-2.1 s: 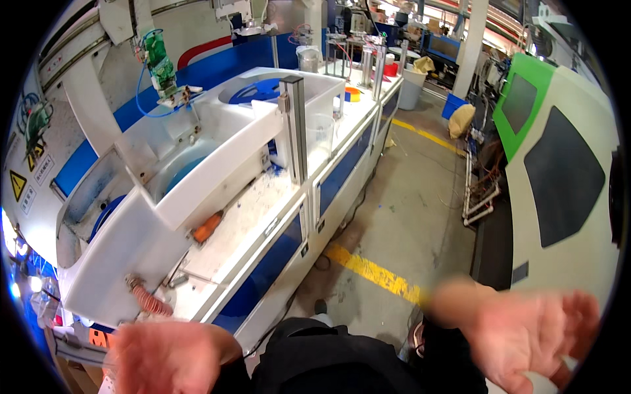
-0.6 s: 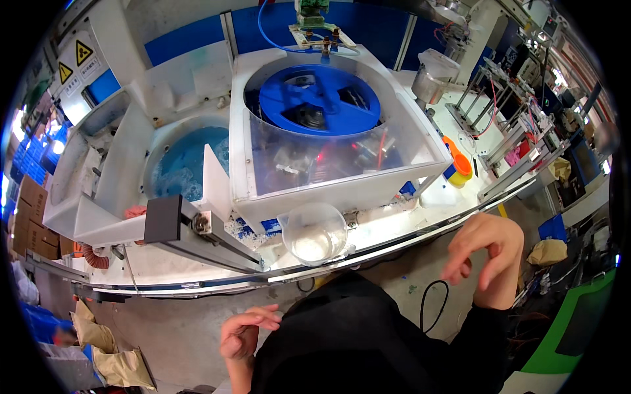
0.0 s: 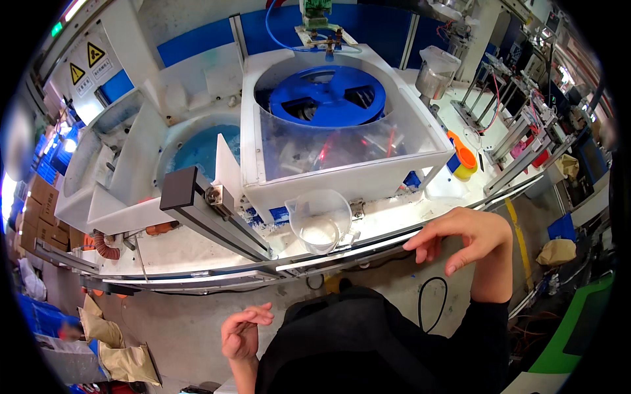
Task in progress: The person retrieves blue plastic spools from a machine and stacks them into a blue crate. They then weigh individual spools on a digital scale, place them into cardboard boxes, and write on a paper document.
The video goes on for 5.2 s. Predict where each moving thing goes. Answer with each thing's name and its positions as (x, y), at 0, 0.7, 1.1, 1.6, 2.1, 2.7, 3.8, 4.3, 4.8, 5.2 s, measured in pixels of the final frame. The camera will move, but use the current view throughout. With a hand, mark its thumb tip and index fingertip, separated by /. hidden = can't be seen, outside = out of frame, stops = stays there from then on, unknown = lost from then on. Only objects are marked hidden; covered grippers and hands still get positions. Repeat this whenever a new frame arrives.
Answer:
left hand: (234, 339)/(253, 312) (237, 335)/(254, 305) (237, 335)/(255, 306) (239, 335)/(257, 306) (249, 332)/(263, 303) outside/(222, 350) unknown
right hand: (448, 277)/(412, 245) (440, 258)/(401, 223) (439, 260)/(400, 225) (439, 258)/(401, 223) (325, 84)/(308, 59) (239, 93)/(230, 88) (121, 315)/(110, 317) (128, 251)/(113, 247) (136, 219)/(123, 214) (140, 188)/(131, 170)

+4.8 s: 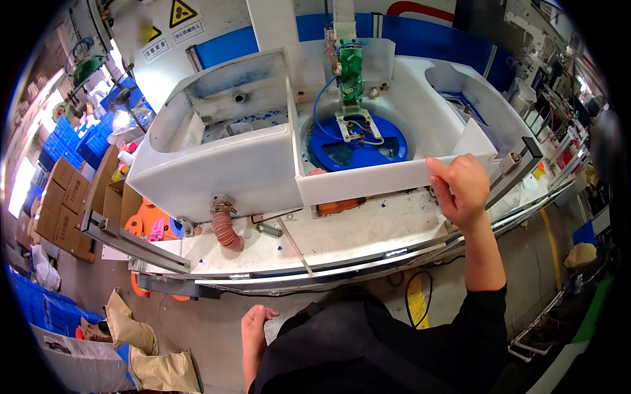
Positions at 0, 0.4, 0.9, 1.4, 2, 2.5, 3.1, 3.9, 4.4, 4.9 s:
large blue spoked reel: (359, 142) (359, 142) (362, 111) (372, 132) (375, 118) (406, 156) (141, 336) (132, 367) (110, 362) (121, 371)
left hand: (261, 307)/(269, 318) (262, 303)/(270, 313) (267, 306)/(276, 314) (257, 310)/(265, 317) (236, 362)/(243, 367) (233, 392)/outside outside outside outside outside
right hand: (435, 173)/(433, 163) (425, 143)/(425, 120) (379, 107)/(375, 91) (390, 108)/(395, 103) (417, 107)/(430, 107) (469, 135)/(475, 143) unknown

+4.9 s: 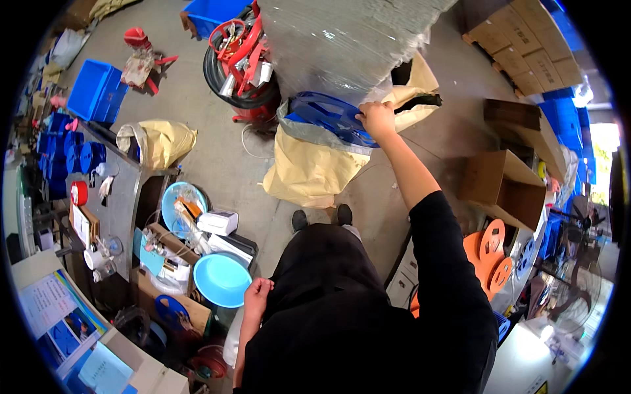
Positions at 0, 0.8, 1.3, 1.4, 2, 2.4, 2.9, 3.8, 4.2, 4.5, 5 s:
left hand: (267, 281)/(271, 287) (249, 256)/(250, 254) (159, 235)/(161, 236) (157, 217)/(160, 218) (136, 183)/(140, 183) (117, 187)/(126, 186) (121, 178)/(134, 182) (86, 100)/(87, 101) (77, 111)/(80, 109) (76, 102)/(79, 99) (78, 66)/(76, 71)
right hand: (358, 119)/(364, 117) (318, 155)/(307, 128) (180, 161)/(171, 143) (171, 140)/(162, 122) (153, 59)/(153, 51) (132, 73)/(126, 77) (105, 101)/(104, 106) (108, 84)/(110, 86) (97, 86)/(97, 87) (77, 90)/(72, 96) (81, 67)/(81, 68)

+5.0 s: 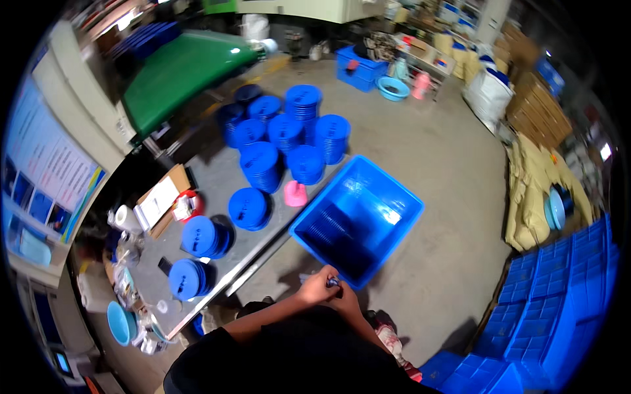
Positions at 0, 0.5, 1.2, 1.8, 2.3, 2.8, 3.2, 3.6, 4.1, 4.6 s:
left hand: (336, 287)/(332, 274) (458, 299)/(465, 294) (453, 152)/(453, 152) (388, 99)/(387, 105) (317, 67)/(323, 71) (257, 67)/(261, 68) (229, 73)/(232, 75) (207, 61)/(207, 65) (190, 89)/(193, 92) (167, 71)/(165, 73)
right hand: (325, 296)/(330, 288) (460, 293)/(458, 290) (458, 150)/(458, 153) (401, 97)/(401, 96) (338, 66)/(339, 66) (276, 57)/(276, 57) (243, 61)/(243, 62) (212, 52)/(212, 53) (182, 44)/(179, 45) (159, 39)/(158, 38)

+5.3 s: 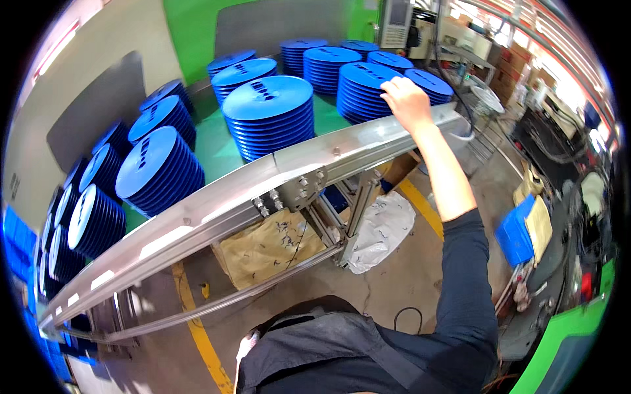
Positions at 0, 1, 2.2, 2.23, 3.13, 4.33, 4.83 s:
small blue spool: (373, 76) (127, 117) (50, 331) (47, 324) (42, 282) hidden hidden
stack of blue spools: (96, 223) (96, 223) (96, 223) (96, 223) (96, 223) (45, 240) (44, 239)
left hand: (260, 335)/(258, 330) (202, 346)/(201, 334) unknown
right hand: (384, 97)/(387, 90) (271, 105)/(260, 93) (43, 323)/(42, 309) (38, 315)/(37, 301) (37, 273)/(45, 272) (39, 227)/(52, 227) (45, 231)/(52, 234)

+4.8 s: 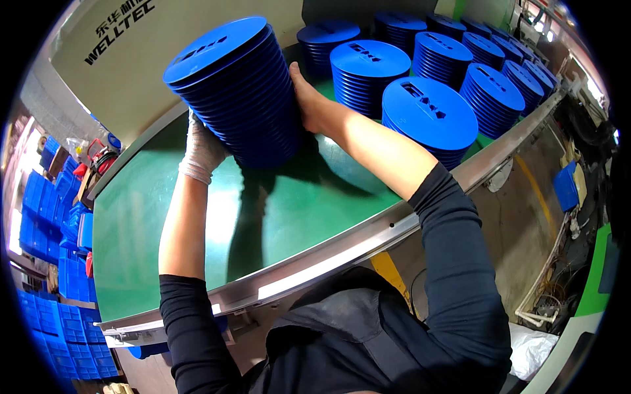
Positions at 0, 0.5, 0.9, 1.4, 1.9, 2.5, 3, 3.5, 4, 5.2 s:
stack of blue spools: (240, 94) (149, 176) (116, 347) outside (125, 373) (123, 321) (154, 319) (160, 313) (165, 308) (170, 307)
pink cloth: hidden hidden hidden hidden (139, 294) (139, 294) (139, 294) (139, 294) (139, 294) (135, 281)
left hand: (194, 97)/(230, 96) (85, 219)/(102, 194) outside/(97, 383) outside outside/(120, 388) (108, 339)/(112, 335) (141, 328)/(141, 326) (143, 319)/(143, 316) (146, 313)/(148, 310) (140, 304)/(141, 300)
right hand: (293, 63)/(270, 88) (130, 127)/(125, 171) (87, 343)/(105, 355) outside (105, 363)/(113, 364) (104, 311)/(107, 313) (134, 300)/(135, 303) (138, 295)/(139, 295) (140, 288)/(142, 289) (139, 280)/(138, 277)

